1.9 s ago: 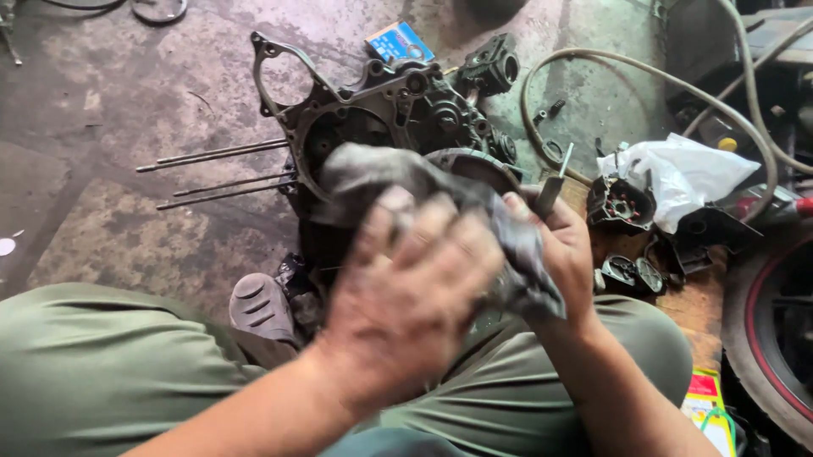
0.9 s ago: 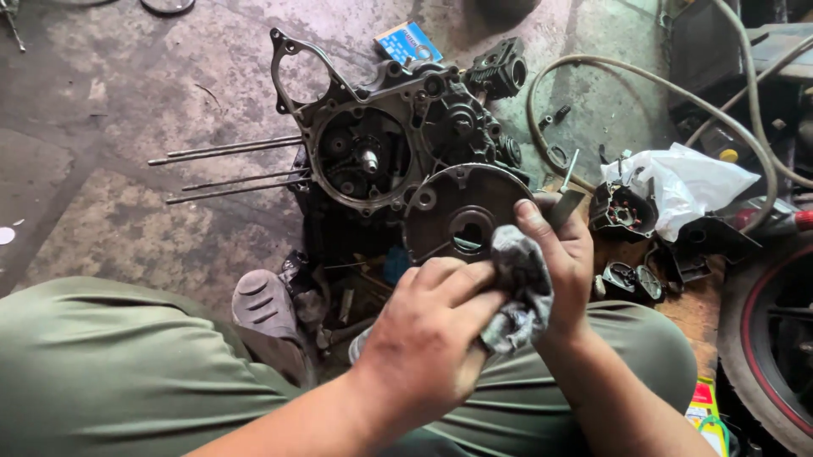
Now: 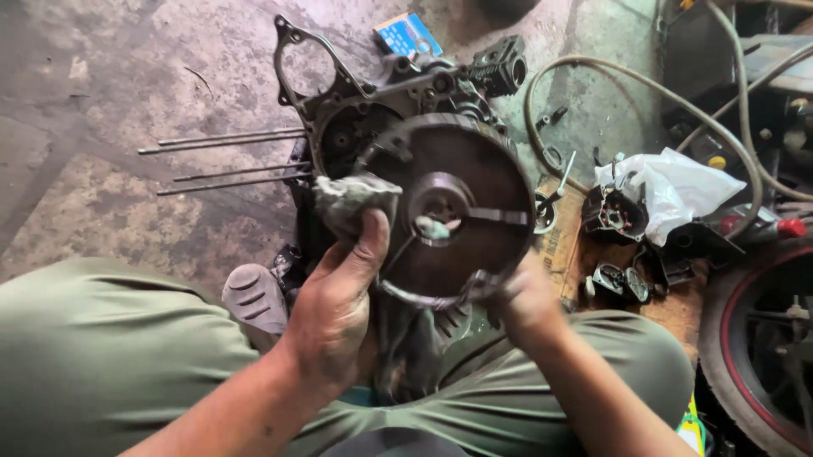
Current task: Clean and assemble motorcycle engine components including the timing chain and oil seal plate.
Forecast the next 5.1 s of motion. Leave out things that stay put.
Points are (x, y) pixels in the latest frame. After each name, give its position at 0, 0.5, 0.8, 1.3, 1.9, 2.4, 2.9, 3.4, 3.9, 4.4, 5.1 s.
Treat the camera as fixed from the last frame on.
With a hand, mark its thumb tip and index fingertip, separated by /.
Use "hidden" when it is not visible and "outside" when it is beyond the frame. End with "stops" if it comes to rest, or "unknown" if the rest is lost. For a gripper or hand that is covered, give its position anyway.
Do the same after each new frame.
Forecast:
round metal oil seal plate: (443, 211) (412, 195) (390, 188) (361, 168) (367, 179) (363, 172) (363, 193) (375, 219) (380, 247) (418, 282) (421, 250)
dirty grey rag: (360, 209) (354, 195) (330, 190) (285, 185) (299, 188) (295, 191) (288, 190) (308, 203) (330, 218) (391, 248) (373, 234)
flat metal scraper blade: (623, 223) (681, 230) (474, 243) hidden hidden hidden (531, 251) (541, 215) (452, 272) (458, 260) (414, 330)
left hand: (374, 215)/(420, 213) (383, 217)/(395, 195) (357, 205)/(368, 193) (303, 197)/(323, 165) (325, 196)/(329, 173) (320, 210)/(347, 188) (302, 200)/(323, 163) (313, 209)/(348, 198) (336, 226)/(355, 215) (396, 257)/(423, 252) (364, 244)/(417, 264)
right hand: (475, 287)/(471, 274) (604, 256)/(582, 239) (434, 220)/(453, 203) (524, 228)/(500, 210) (438, 253)/(416, 238) (357, 286)/(358, 220) (478, 219)/(467, 218) (512, 218)/(483, 190) (425, 256)/(433, 245) (430, 243)/(438, 232) (404, 311)/(397, 281)

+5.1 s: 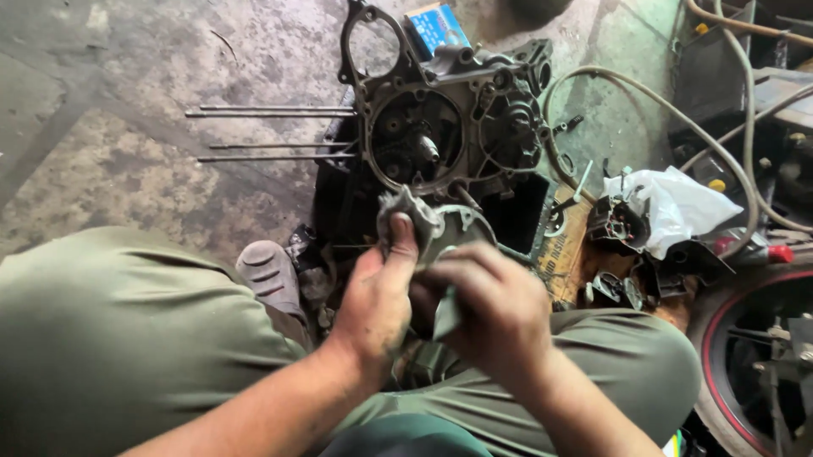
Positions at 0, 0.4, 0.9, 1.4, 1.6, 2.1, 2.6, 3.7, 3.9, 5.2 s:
round metal oil seal plate: (455, 235) (443, 234) (447, 252) (439, 252) (435, 262) (461, 293) (440, 313) (615, 271) (695, 269) (774, 262)
dirty grey rag: (409, 213) (394, 208) (405, 209) (395, 203) (379, 202) (435, 245) (413, 253) (415, 259) (436, 255) (602, 282)
flat metal scraper blade: (446, 314) (445, 319) (455, 342) (460, 358) (437, 382) (420, 376) hidden (549, 354) (598, 347) (600, 348)
left hand: (400, 223)/(447, 249) (386, 216)/(439, 234) (394, 213)/(439, 200) (385, 210)/(433, 193) (381, 217)/(421, 199) (455, 272)/(451, 252) (441, 289)/(437, 264) (382, 186)/(433, 201) (362, 178)/(409, 197) (556, 282)/(543, 240)
right hand: (435, 294)/(434, 263) (427, 288)/(429, 258) (426, 311)/(428, 283) (429, 315)/(422, 286) (442, 339)/(415, 312) (433, 358)/(419, 354) (488, 325)/(470, 301) (652, 285)/(610, 260) (726, 313)/(683, 289) (738, 280)/(716, 283)

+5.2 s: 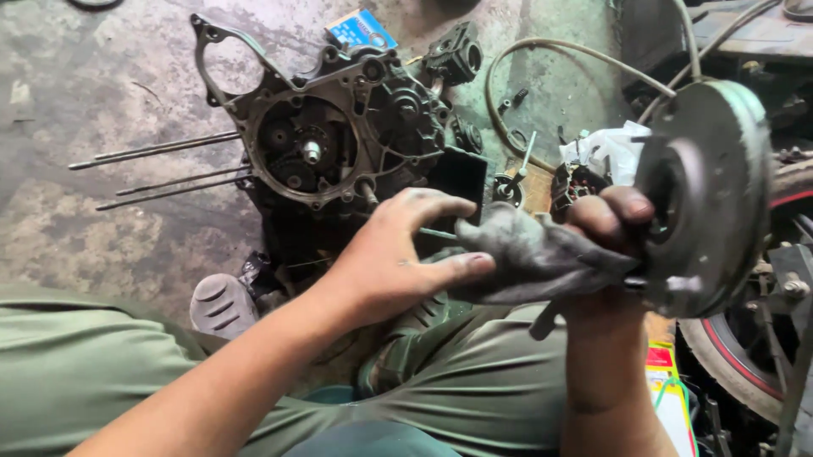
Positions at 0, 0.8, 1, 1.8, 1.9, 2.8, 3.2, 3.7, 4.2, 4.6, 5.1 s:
round metal oil seal plate: (699, 197) (560, 168) (566, 172) (498, 185) (479, 193) (440, 247) (415, 198) (440, 230) (433, 269) (448, 279) (379, 255)
dirty grey rag: (527, 254) (479, 200) (496, 259) (408, 213) (387, 191) (409, 204) (364, 210) (392, 201) (395, 255) (411, 259) (415, 281)
flat metal scraper blade: (546, 320) (528, 267) (539, 267) (560, 255) (545, 266) (501, 260) (540, 233) (538, 249) (536, 267) (503, 272) (459, 278)
left hand: (479, 263)/(465, 222) (458, 210)/(479, 176) (478, 209)/(472, 198) (414, 231)/(424, 204) (409, 208)/(412, 189) (401, 202)/(416, 170) (347, 192)/(367, 175) (363, 184)/(386, 162) (415, 226)/(428, 229) (429, 243)/(444, 238) (394, 225)/(421, 239)
right hand: (669, 222)/(646, 231) (609, 183)/(587, 163) (618, 191)/(596, 166) (501, 226)/(509, 196) (471, 243)/(477, 218) (444, 270)/(431, 254) (621, 178)/(511, 163) (547, 205)/(497, 189) (509, 209)/(506, 165) (458, 222)/(454, 186) (449, 316)/(433, 266)

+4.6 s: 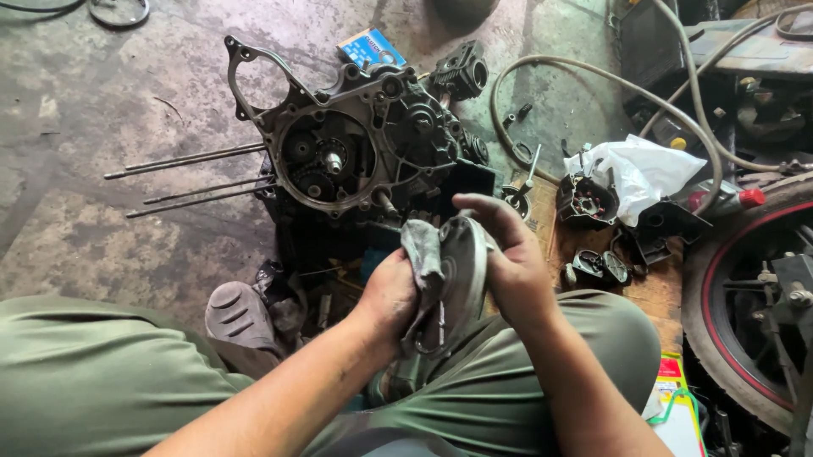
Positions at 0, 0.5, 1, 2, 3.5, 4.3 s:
round metal oil seal plate: (457, 286) (391, 263) (384, 255) (443, 303) (505, 201) (483, 245)
dirty grey rag: (422, 267) (425, 288) (424, 289) (453, 236) (469, 253) (436, 266)
flat metal scraper blade: (510, 278) (469, 284) (515, 220) (483, 251) (583, 226) hidden
left hand: (439, 251)/(453, 247) (405, 234)/(431, 248) (423, 234)/(426, 245) (444, 250)/(443, 234) (469, 256)/(465, 222) (437, 275)/(449, 253)
right hand: (468, 231)/(463, 197) (460, 320)/(445, 272) (527, 246)/(518, 215) (460, 270)/(448, 262) (539, 227)/(567, 191) (532, 227)/(538, 217)

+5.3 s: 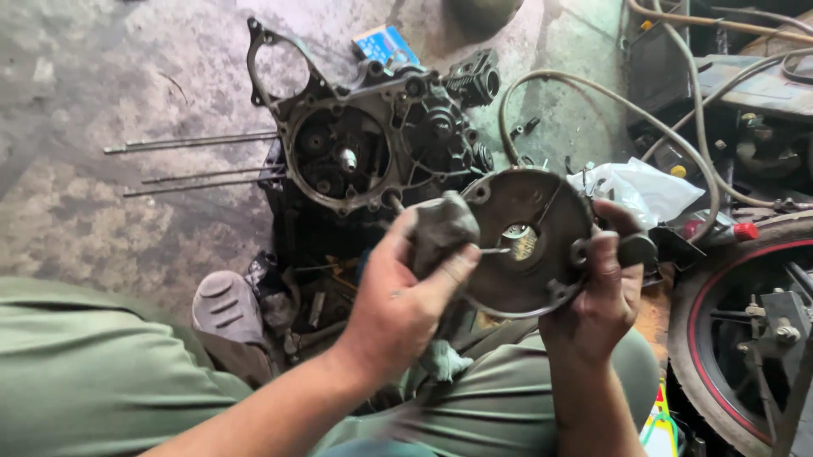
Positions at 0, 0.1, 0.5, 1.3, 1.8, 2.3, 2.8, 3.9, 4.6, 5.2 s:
round metal oil seal plate: (521, 241) (491, 251) (449, 244) (423, 306) (432, 274) (441, 288) (421, 339) (379, 273) (363, 264) (364, 257)
dirty grey rag: (442, 235) (422, 228) (418, 268) (392, 256) (391, 259) (391, 321) (407, 301) (314, 210) (302, 204) (293, 202)
flat metal scraper blade: (635, 250) (618, 217) (540, 248) (496, 273) (470, 276) (491, 253) (519, 300) (463, 245) (441, 274) (438, 250)
left hand: (472, 253)/(468, 224) (453, 242)/(446, 221) (409, 273)/(433, 220) (424, 273)/(417, 255) (415, 263)/(407, 245) (428, 322)/(415, 247) (389, 246)/(447, 302) (355, 214)/(364, 217) (348, 209)/(351, 211) (338, 203)/(340, 210)
right hand: (606, 233)/(604, 204) (623, 230)/(606, 209) (535, 265)/(541, 242) (533, 243)/(546, 221) (459, 273)/(465, 240) (494, 276)/(471, 249) (475, 312)/(470, 284) (479, 270)/(470, 231) (467, 293)/(445, 259) (463, 272)/(450, 233)

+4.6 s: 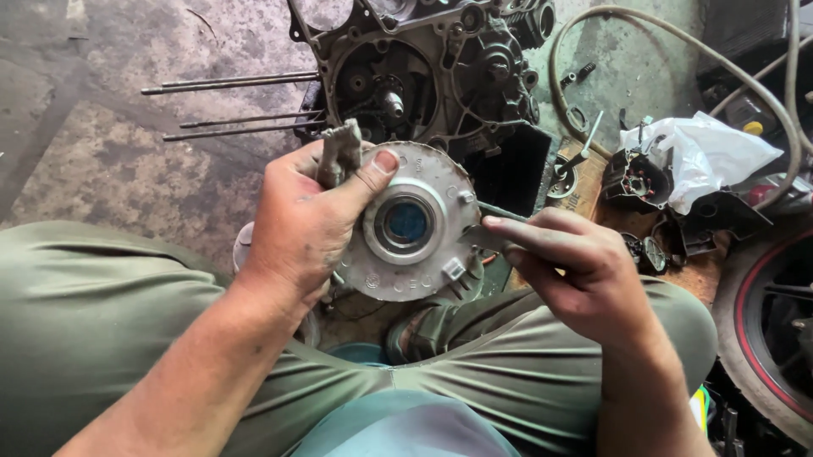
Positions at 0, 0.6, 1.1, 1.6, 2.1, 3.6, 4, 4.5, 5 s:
round metal oil seal plate: (404, 222) (405, 214) (404, 215) (405, 214) (407, 213) (401, 194) (387, 181) (382, 187) (433, 193)
dirty grey rag: (340, 152) (331, 150) (338, 149) (342, 152) (334, 150) (318, 142) (294, 142) (292, 144) (345, 166)
flat metal scraper blade: (485, 237) (483, 211) (491, 218) (486, 217) (494, 217) (493, 219) (475, 214) (475, 233) (535, 216)
left hand: (390, 160)/(392, 164) (379, 153)/(380, 161) (388, 152)/(389, 157) (393, 156)/(391, 172) (386, 151)/(389, 159) (371, 137)/(372, 141) (336, 127)/(336, 142) (333, 123)/(332, 147) (402, 151)/(394, 154)
right hand: (512, 260)/(492, 221) (509, 236)/(499, 193) (510, 243)/(501, 201) (509, 237)/(500, 200) (514, 239)/(508, 202) (504, 242)/(498, 194) (477, 242)/(489, 197) (489, 257)/(485, 221) (520, 216)/(512, 205)

